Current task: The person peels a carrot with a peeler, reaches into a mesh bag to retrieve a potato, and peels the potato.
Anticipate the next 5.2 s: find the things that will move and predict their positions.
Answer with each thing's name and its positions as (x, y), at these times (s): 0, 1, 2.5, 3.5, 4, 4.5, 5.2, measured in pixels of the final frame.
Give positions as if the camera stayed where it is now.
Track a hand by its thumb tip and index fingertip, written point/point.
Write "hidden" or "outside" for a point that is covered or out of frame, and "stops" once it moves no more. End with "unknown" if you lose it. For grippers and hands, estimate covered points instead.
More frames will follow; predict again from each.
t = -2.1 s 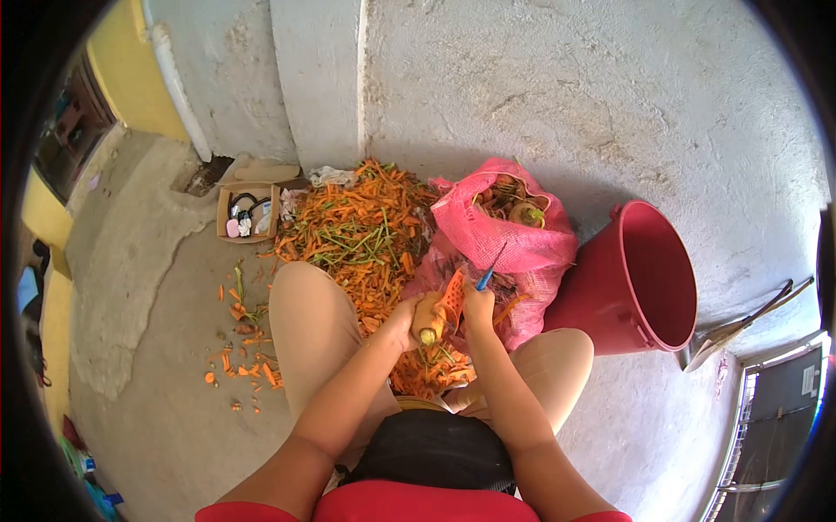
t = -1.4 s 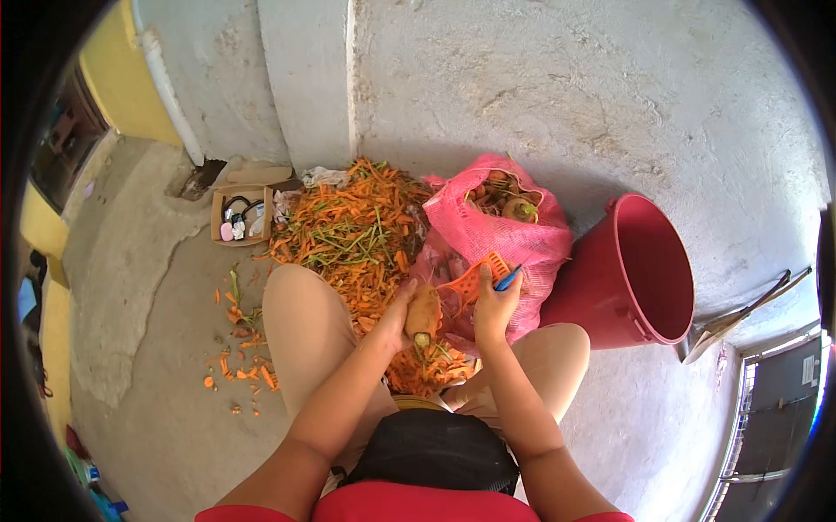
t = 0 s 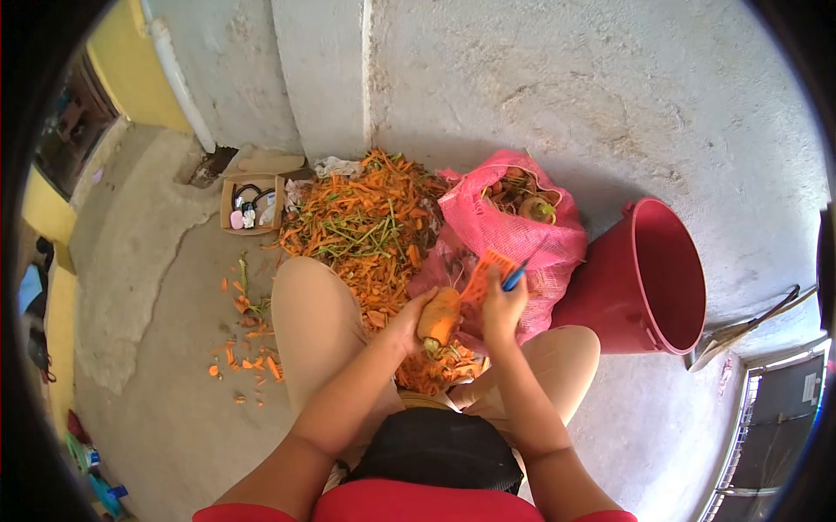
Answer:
thick orange carrot: (439, 318) (440, 332) (441, 341) (445, 335) (435, 323) (444, 334) (450, 335)
orange plastic peeler: (483, 279) (461, 299) (455, 307) (492, 283) (491, 284) (483, 286) (538, 276)
blue-handled knife: (520, 271) (488, 295) (483, 299) (527, 262) (524, 279) (512, 279) (573, 273)
left hand: (434, 288)/(455, 298) (444, 293)/(461, 305) (440, 295)/(460, 310) (448, 303)/(462, 320) (445, 300)/(445, 306) (443, 302)/(461, 318) (449, 311)/(469, 331)
right hand: (495, 269)/(499, 271) (476, 286)/(486, 280) (470, 292)/(480, 286) (510, 269)/(517, 273) (509, 272)/(511, 275) (504, 271)/(509, 276) (549, 267)/(551, 272)

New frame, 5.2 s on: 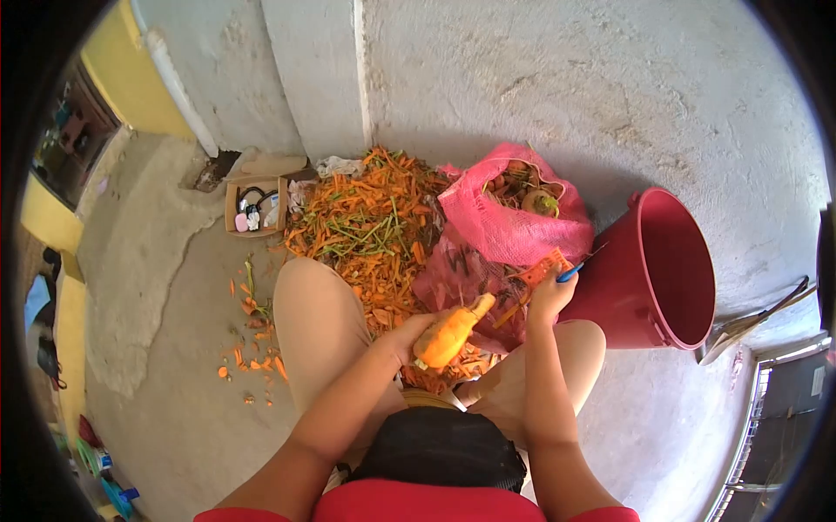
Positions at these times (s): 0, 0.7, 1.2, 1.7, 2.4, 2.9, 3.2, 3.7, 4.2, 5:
thick orange carrot: (449, 334) (447, 334) (456, 336) (459, 328) (458, 320) (429, 293) (436, 304) (429, 314) (428, 312) (441, 327)
orange plastic peeler: (539, 271) (495, 283) (483, 289) (482, 288) (497, 281) (464, 340) (467, 344) (470, 351) (481, 285) (506, 272)
blue-handled knife: (576, 268) (534, 277) (515, 290) (513, 282) (528, 275) (457, 298) (459, 309) (462, 328) (521, 274) (539, 265)
left hand: (449, 309)/(469, 329) (451, 307)/(464, 316) (462, 350)/(474, 326) (467, 347)/(469, 320) (463, 334)/(458, 308) (442, 309)/(425, 291) (442, 322)/(433, 298) (428, 313)/(447, 300) (424, 284)/(439, 293) (443, 299)/(460, 311)
right hand: (551, 262)/(553, 267) (519, 270)/(523, 270) (510, 273)/(516, 269) (506, 270)/(511, 275) (513, 275)/(513, 277) (464, 312)/(470, 307) (461, 321)/(463, 317) (467, 331)/(471, 330) (500, 270)/(499, 278) (523, 261)/(523, 267)

